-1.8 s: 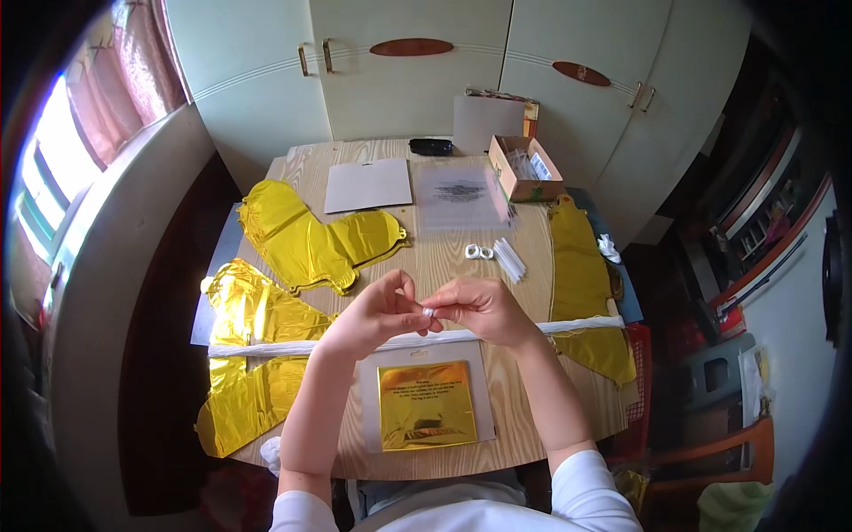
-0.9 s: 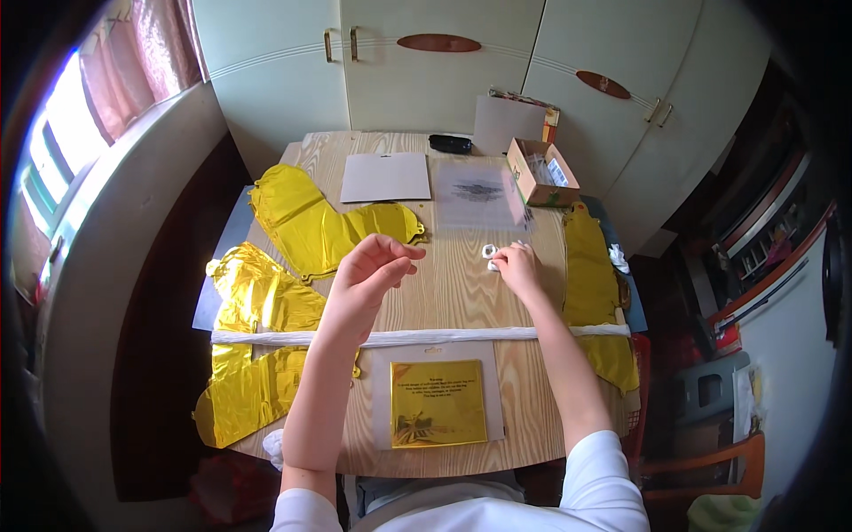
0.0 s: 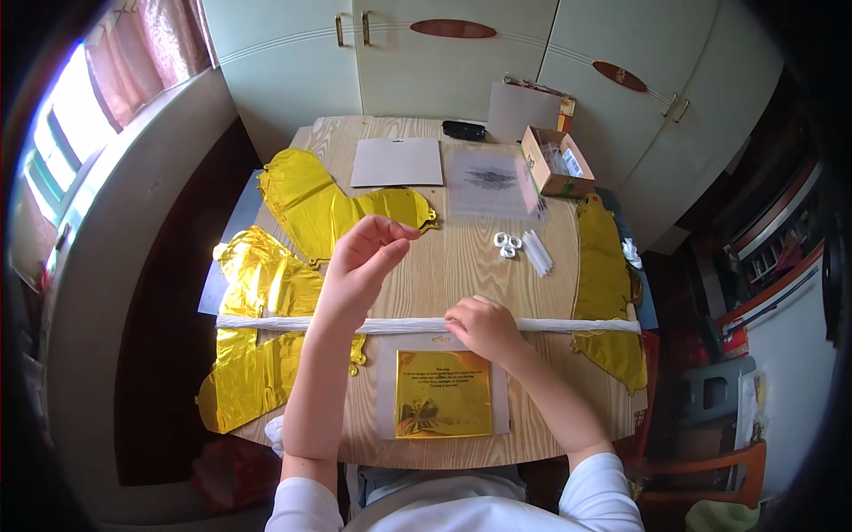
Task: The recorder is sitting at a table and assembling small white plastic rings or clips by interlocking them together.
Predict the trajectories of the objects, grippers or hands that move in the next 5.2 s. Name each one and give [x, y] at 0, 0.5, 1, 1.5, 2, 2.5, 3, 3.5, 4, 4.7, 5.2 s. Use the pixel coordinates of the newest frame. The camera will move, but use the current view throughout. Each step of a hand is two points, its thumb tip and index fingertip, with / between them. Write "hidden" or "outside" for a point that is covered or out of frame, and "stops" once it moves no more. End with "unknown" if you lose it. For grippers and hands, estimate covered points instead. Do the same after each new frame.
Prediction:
white ribbon coil: hidden hidden hidden hidden hidden hidden [457, 248] [464, 250] [470, 252] [468, 296] [476, 271]
left hand: [405, 240]/[403, 239] [429, 258]/[429, 256] [435, 322]/[434, 312] [435, 323]/[432, 316] [475, 304]/[472, 297] [418, 236]/[428, 223] [453, 267]/[463, 265] [449, 287]/[458, 298] [456, 263]/[466, 275] [461, 291]/[465, 292] [456, 281]/[456, 285]
right hand: [452, 324]/[454, 321] [451, 321]/[454, 319] [455, 318]/[453, 314] [455, 313]/[456, 310] [471, 314]/[459, 292] [476, 285]/[471, 304] [454, 318]/[458, 318] [478, 301]/[477, 305] [458, 320]/[463, 321] [481, 300]/[479, 304] [471, 308]/[469, 313]

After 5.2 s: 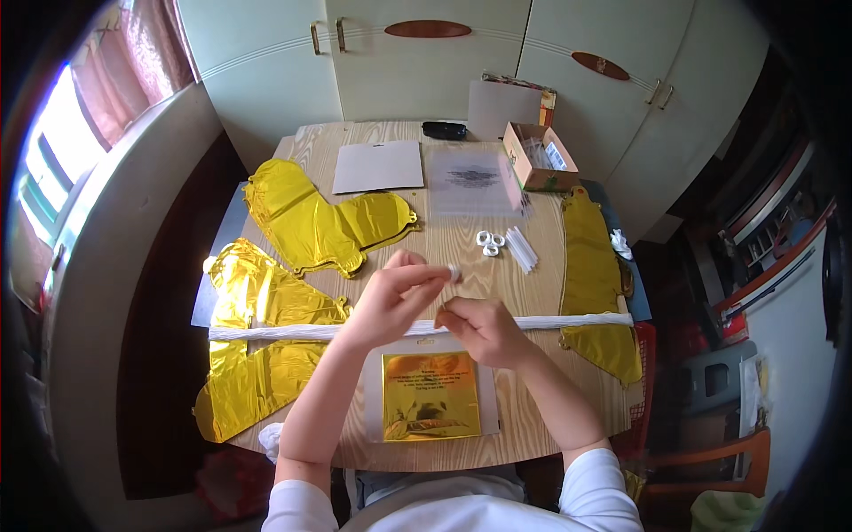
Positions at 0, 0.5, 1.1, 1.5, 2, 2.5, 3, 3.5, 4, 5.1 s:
white ribbon coil: [454, 273] [453, 279] [456, 276] [457, 276] [462, 264] [464, 293] [452, 268] [459, 284] [469, 284] [505, 252]
left hand: [433, 283]/[435, 287] [430, 284]/[447, 290] [443, 290]/[455, 290] [439, 285]/[450, 278] [446, 288]/[461, 263] [462, 299]/[468, 299] [446, 280]/[454, 270] [447, 290]/[456, 289] [452, 289]/[450, 276] [416, 254]/[420, 251]
right hand: [450, 310]/[449, 314] [451, 303]/[450, 307] [450, 303]/[451, 307] [454, 300]/[455, 300] [463, 283]/[470, 277] [463, 285]/[470, 282] [456, 283]/[447, 284] [465, 290]/[457, 279] [479, 277]/[477, 274] [505, 255]/[505, 251]

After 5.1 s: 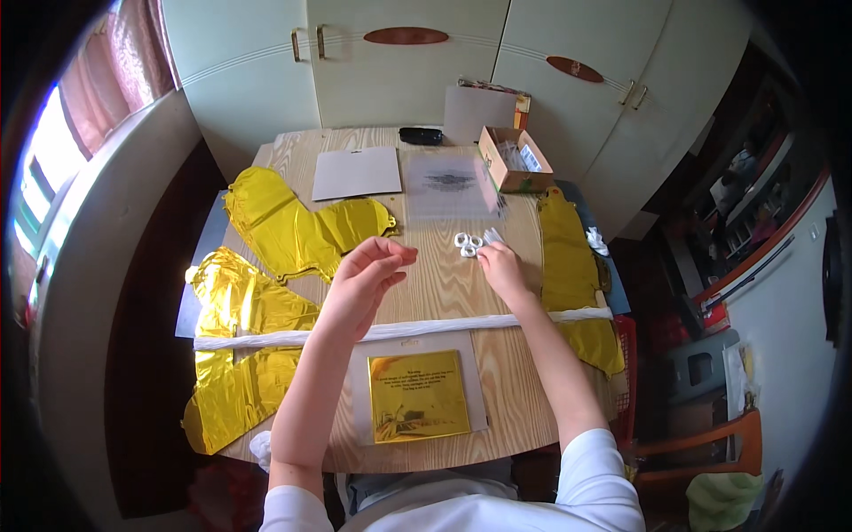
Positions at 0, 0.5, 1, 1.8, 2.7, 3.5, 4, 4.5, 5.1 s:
white ribbon coil: hidden hidden hidden hidden [412, 297] [411, 289] [416, 270] stops
left hand: [396, 257]/[399, 254] [393, 317]/[395, 311] [407, 335]/[405, 329] [423, 277]/[428, 282] [404, 290]/[416, 302] [401, 285]/[412, 292] [404, 276]/[410, 279] [404, 283]/[415, 290] [407, 284]/[417, 283]
right hand: [481, 256]/[481, 251] [427, 334]/[430, 331] [431, 329]/[429, 327] [424, 302]/[402, 275] [427, 291]/[424, 292] [427, 289]/[429, 291] [419, 311]/[422, 311] stops

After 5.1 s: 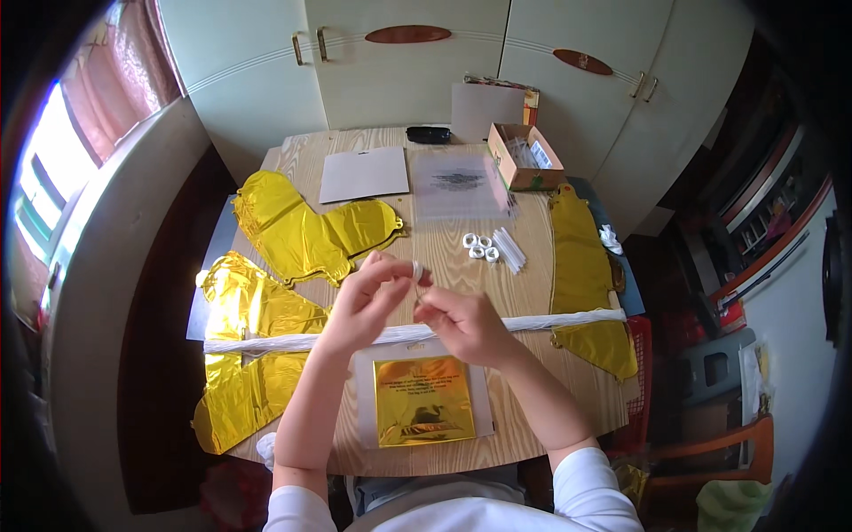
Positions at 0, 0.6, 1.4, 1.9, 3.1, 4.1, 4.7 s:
white ribbon coil: [417, 270] [420, 267] [423, 268] hidden [424, 288] hidden hidden
left hand: [409, 289]/[419, 288] [410, 287]/[423, 285] [417, 288]/[435, 268] [434, 308]/[438, 301] [427, 295]/[423, 280] [366, 254]/[370, 243] [357, 249]/[363, 243]
right hand: [420, 314]/[422, 312] [421, 297]/[423, 298] [426, 285]/[430, 275] [430, 292]/[444, 283] [434, 289]/[428, 283] [465, 246]/[460, 246] [457, 245]/[462, 222]

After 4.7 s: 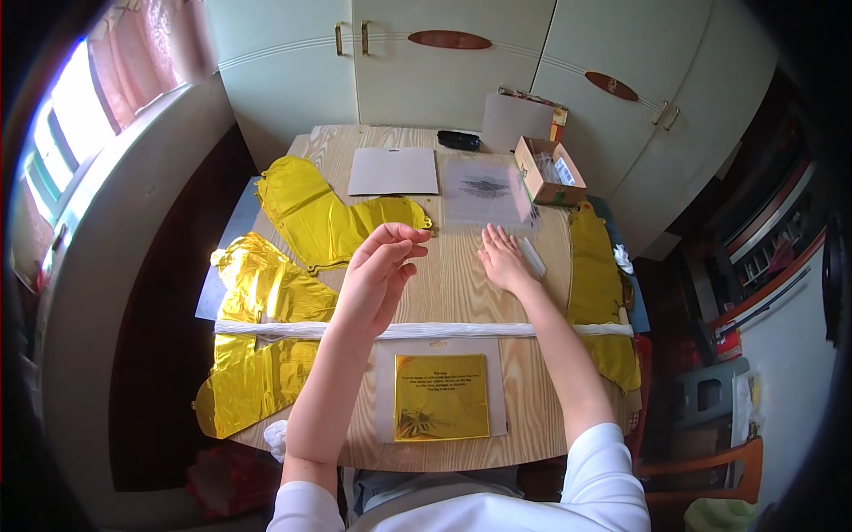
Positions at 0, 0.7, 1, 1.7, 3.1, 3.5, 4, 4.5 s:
white ribbon coil: hidden hidden hidden hidden [467, 277] [463, 269] [457, 258] [445, 281]
left hand: [403, 241]/[409, 236] [408, 245]/[413, 237] [417, 251]/[424, 246] [436, 326]/[435, 321] [447, 280]/[455, 270] [446, 290]/[456, 298] [450, 265]/[455, 276] [437, 284]/[450, 290]
right hand: [480, 250]/[486, 229] [451, 336]/[454, 331] [451, 336]/[454, 333] [456, 322]/[457, 319] [491, 286]/[485, 291] [481, 277]/[477, 281] [454, 308]/[451, 311] [461, 293]/[457, 298]

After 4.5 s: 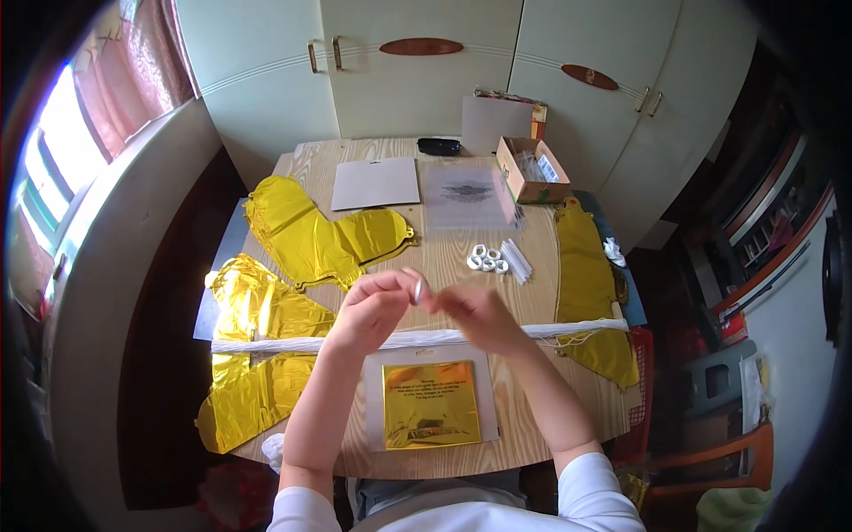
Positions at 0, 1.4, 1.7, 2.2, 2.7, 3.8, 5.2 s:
white ribbon coil: [418, 290] [430, 288] [429, 287] [429, 277] [433, 282] [441, 277] [439, 302]
left hand: [407, 294]/[420, 299] [420, 282]/[438, 288] [417, 289]/[434, 293] [420, 286]/[434, 276] [423, 294]/[440, 287] [432, 293]/[450, 273] [436, 305]/[441, 306]
right hand: [437, 301]/[435, 306] [435, 297]/[433, 298] [440, 293]/[437, 295] [428, 303]/[430, 299] [435, 295]/[437, 290] [445, 291]/[458, 291] [446, 302]/[442, 295]

